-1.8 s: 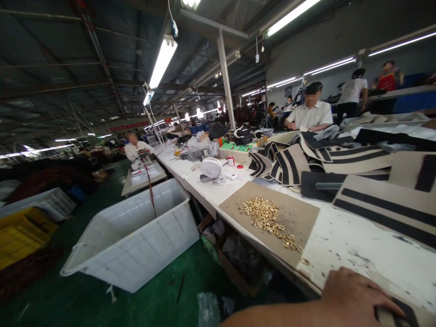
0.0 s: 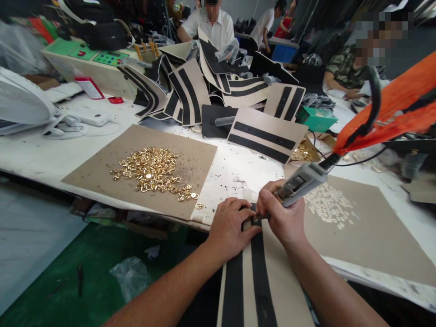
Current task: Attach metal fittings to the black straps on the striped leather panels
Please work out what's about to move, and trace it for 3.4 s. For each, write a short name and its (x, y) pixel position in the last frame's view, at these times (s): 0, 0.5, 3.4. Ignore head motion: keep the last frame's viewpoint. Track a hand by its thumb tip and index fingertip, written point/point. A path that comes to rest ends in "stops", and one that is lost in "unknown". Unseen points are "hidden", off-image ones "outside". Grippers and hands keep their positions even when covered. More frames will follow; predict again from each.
gray electric screwdriver: (294, 188) (293, 192) (400, 286)
beige panel with black straps: (260, 277) (259, 272) (219, 288)
left hand: (260, 230)/(258, 217) (263, 228)/(258, 215) (209, 308)/(216, 295)
right hand: (261, 192)/(267, 200) (253, 199)/(261, 204) (259, 220)/(258, 222)

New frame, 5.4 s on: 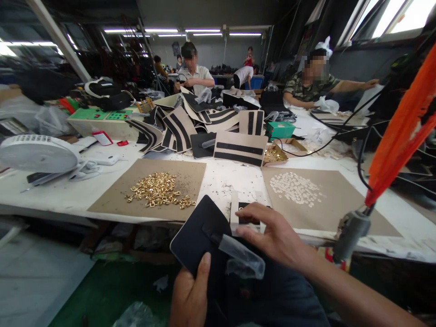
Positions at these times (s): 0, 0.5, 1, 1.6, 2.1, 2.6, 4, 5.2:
beige panel with black straps: (203, 243) (251, 265) (251, 273) (248, 253) (248, 248) (247, 245) (246, 245) (246, 257)
left hand: (208, 256)/(210, 251) (243, 266)/(226, 229) (245, 242)/(240, 235) (238, 208)/(238, 211) (237, 207)/(238, 207) (236, 207)/(238, 206) (242, 215)/(242, 206) (245, 218)/(242, 206)
right hand: (239, 233)/(235, 217) (255, 229)/(245, 229) (254, 239)/(250, 234) (247, 205)/(249, 209) (245, 204)/(248, 204) (245, 205)/(248, 204) (280, 195)/(280, 199) (245, 204)/(244, 203)

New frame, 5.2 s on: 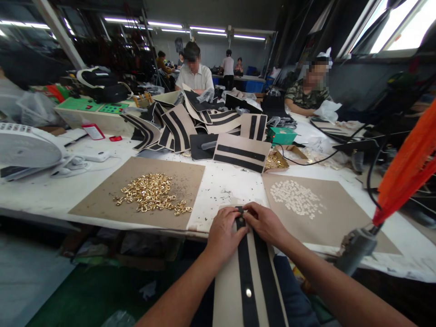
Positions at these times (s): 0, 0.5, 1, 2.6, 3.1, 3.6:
gray electric screwdriver: (354, 252) (354, 252) hidden (264, 184) (250, 196) (252, 198)
beige panel with black straps: (247, 274) (248, 271) (247, 269) (245, 263) (244, 251) (248, 244)
left hand: (246, 229)/(244, 216) (245, 228)/(244, 217) (245, 228)/(243, 217) (249, 228)/(246, 213) (245, 224)/(244, 208) (243, 224)/(243, 205)

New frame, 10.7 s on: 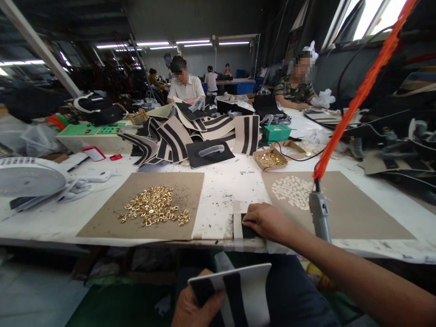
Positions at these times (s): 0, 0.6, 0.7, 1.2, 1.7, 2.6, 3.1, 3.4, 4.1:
beige panel with black straps: hidden (235, 293) (236, 292) (248, 293) (259, 278) (259, 271) (259, 268) (258, 266) (257, 255)
right hand: (247, 224)/(247, 226) (249, 222)/(244, 223) (251, 219)/(245, 216) (251, 258)/(246, 250) (252, 226)/(251, 225) (252, 219)/(252, 213) stops

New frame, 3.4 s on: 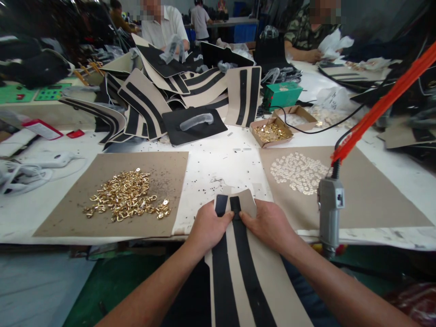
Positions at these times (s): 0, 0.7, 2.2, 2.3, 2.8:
beige panel with black straps: (248, 271) (247, 260) (250, 279) (249, 283) (256, 288)
left hand: (231, 212)/(233, 206) (231, 214)/(227, 189) (241, 232)/(237, 216) (242, 233)/(236, 215) (248, 240)/(237, 218)
right hand: (243, 211)/(243, 202) (243, 211)/(244, 205) (253, 202)/(252, 207) (240, 216)/(239, 221) (237, 220)/(240, 222)

